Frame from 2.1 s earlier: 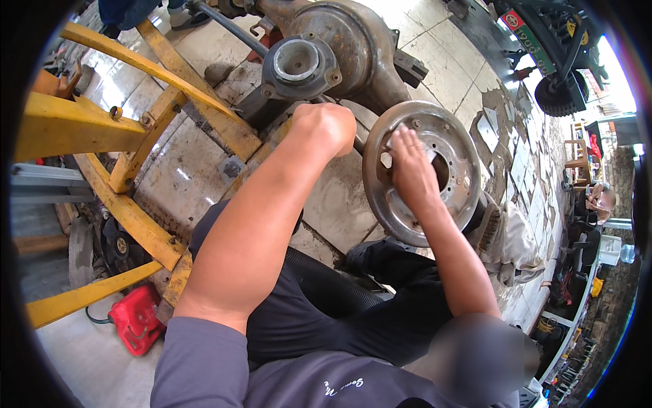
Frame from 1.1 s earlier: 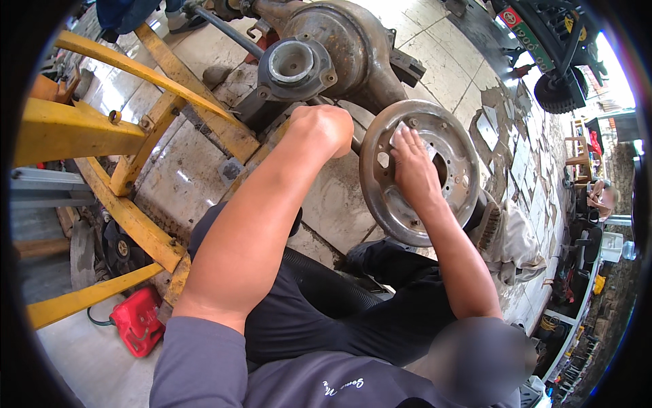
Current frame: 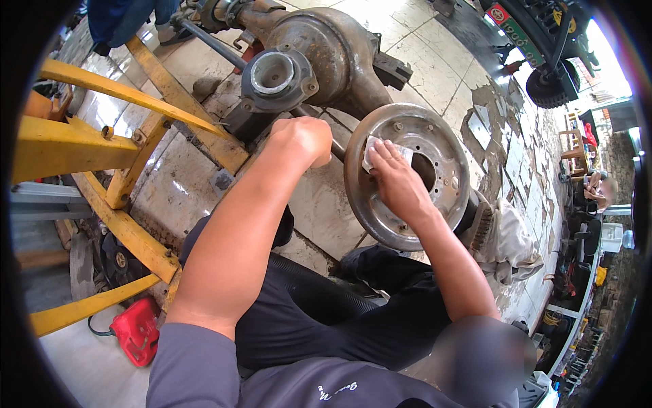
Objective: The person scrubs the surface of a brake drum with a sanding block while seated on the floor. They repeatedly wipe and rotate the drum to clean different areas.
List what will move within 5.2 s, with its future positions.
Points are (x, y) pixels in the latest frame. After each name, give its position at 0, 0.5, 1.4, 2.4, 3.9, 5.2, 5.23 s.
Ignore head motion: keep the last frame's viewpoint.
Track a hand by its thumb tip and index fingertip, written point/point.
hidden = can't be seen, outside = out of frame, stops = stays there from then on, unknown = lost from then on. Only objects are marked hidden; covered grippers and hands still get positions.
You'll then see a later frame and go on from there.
white sandpaper piece: (387, 154) (384, 156) (393, 146) (394, 148) (399, 149) (404, 152) (394, 153)
right hand: (381, 169)/(379, 147) (384, 170)/(383, 149) (386, 165)/(384, 148) (381, 169)/(378, 151) (384, 166)/(382, 144) (393, 169)/(392, 152) (390, 172)/(389, 156)

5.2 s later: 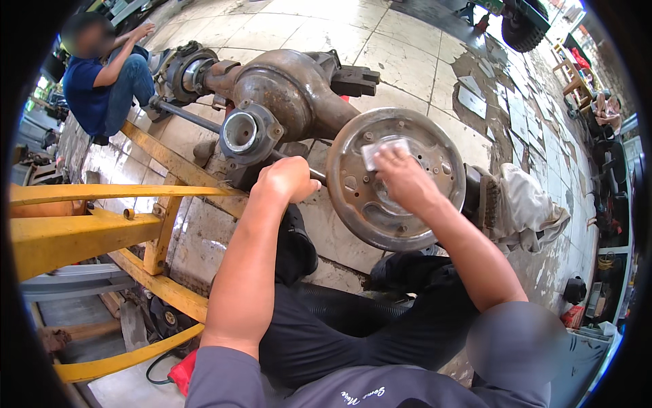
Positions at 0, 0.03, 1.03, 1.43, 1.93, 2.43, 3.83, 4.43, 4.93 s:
white sandpaper piece: (384, 153) (375, 157) (384, 140) (376, 154) (387, 167) (377, 167) (378, 165) (372, 167) (373, 165)
right hand: (379, 173)/(374, 157) (377, 177)/(372, 162) (382, 167)/(375, 151) (382, 174)/(379, 158) (366, 184)/(362, 161) (360, 181)/(355, 159) stops

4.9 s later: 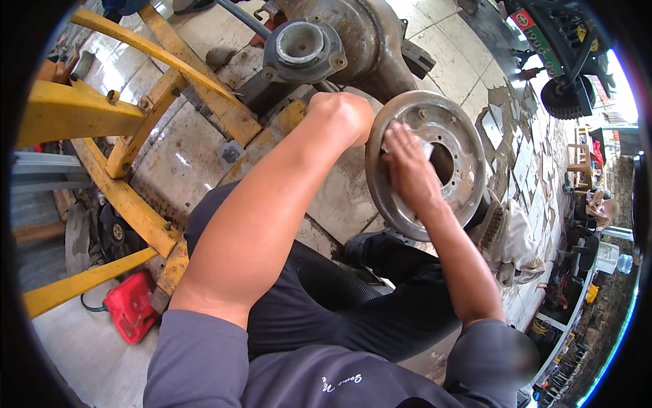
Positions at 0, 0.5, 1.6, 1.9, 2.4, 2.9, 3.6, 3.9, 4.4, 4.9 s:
white sandpaper piece: (412, 147) (413, 146) (417, 138) (420, 143) (423, 120) (406, 147) (413, 143) stops
right hand: (390, 155)/(392, 131) (390, 156)/(391, 133) (393, 153)/(396, 130) (393, 151)/(396, 128) (417, 138)/(418, 121) (385, 156)/(389, 134) stops

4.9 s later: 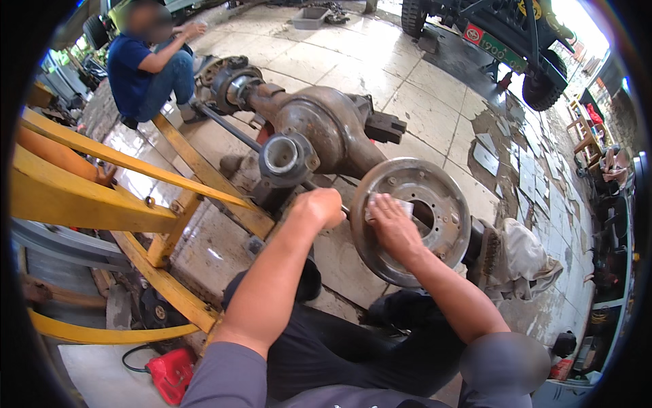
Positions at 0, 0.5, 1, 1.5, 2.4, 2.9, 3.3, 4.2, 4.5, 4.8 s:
left hand: (344, 218)/(328, 211) (343, 217)/(327, 212) (342, 217)/(327, 212) (341, 217)/(324, 214) (352, 221)/(334, 207) (353, 224)/(335, 213) (353, 222)/(339, 212) stops

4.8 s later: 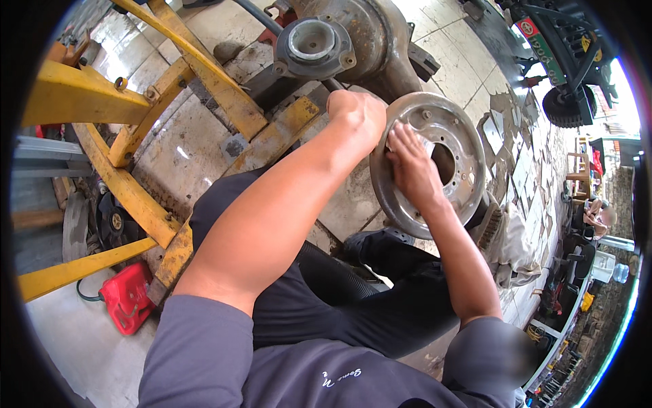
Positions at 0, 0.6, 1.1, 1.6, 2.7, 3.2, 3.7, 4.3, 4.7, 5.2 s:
white sandpaper piece: (416, 146) (418, 143) (417, 147) (416, 146) (417, 139) (420, 137) (418, 133) (415, 144) (421, 136) (422, 131)
right hand: (396, 151)/(396, 131) (396, 152)/(398, 130) (392, 156)/(393, 135) (392, 155)/(394, 133) (395, 153)/(396, 131) (396, 154)/(397, 132) (404, 148)/(407, 129) (396, 157)/(397, 137) (404, 154)/(406, 134) (415, 149)/(417, 131)

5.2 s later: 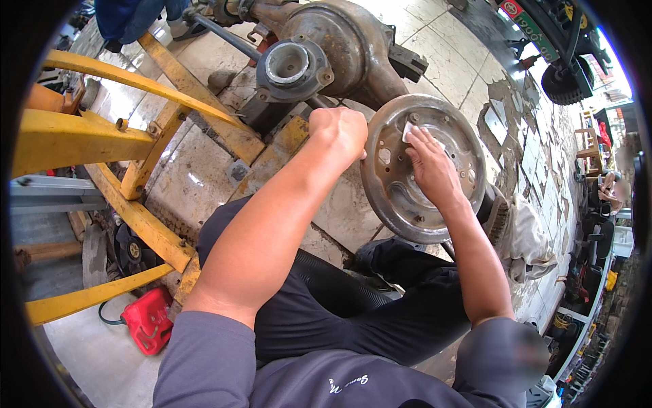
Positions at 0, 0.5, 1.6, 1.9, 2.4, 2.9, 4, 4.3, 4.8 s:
white sandpaper piece: (412, 135) (416, 151) (405, 153) (408, 151) (408, 150) (406, 146) (408, 155) (411, 151) (446, 148)
right hand: (407, 154)/(407, 135) (392, 169)/(389, 145) (395, 171)/(391, 149) (390, 169)/(388, 145) (389, 167)/(387, 143) (384, 163)/(382, 138) (385, 174)/(380, 151) (387, 167)/(381, 144) (442, 154)/(442, 141)

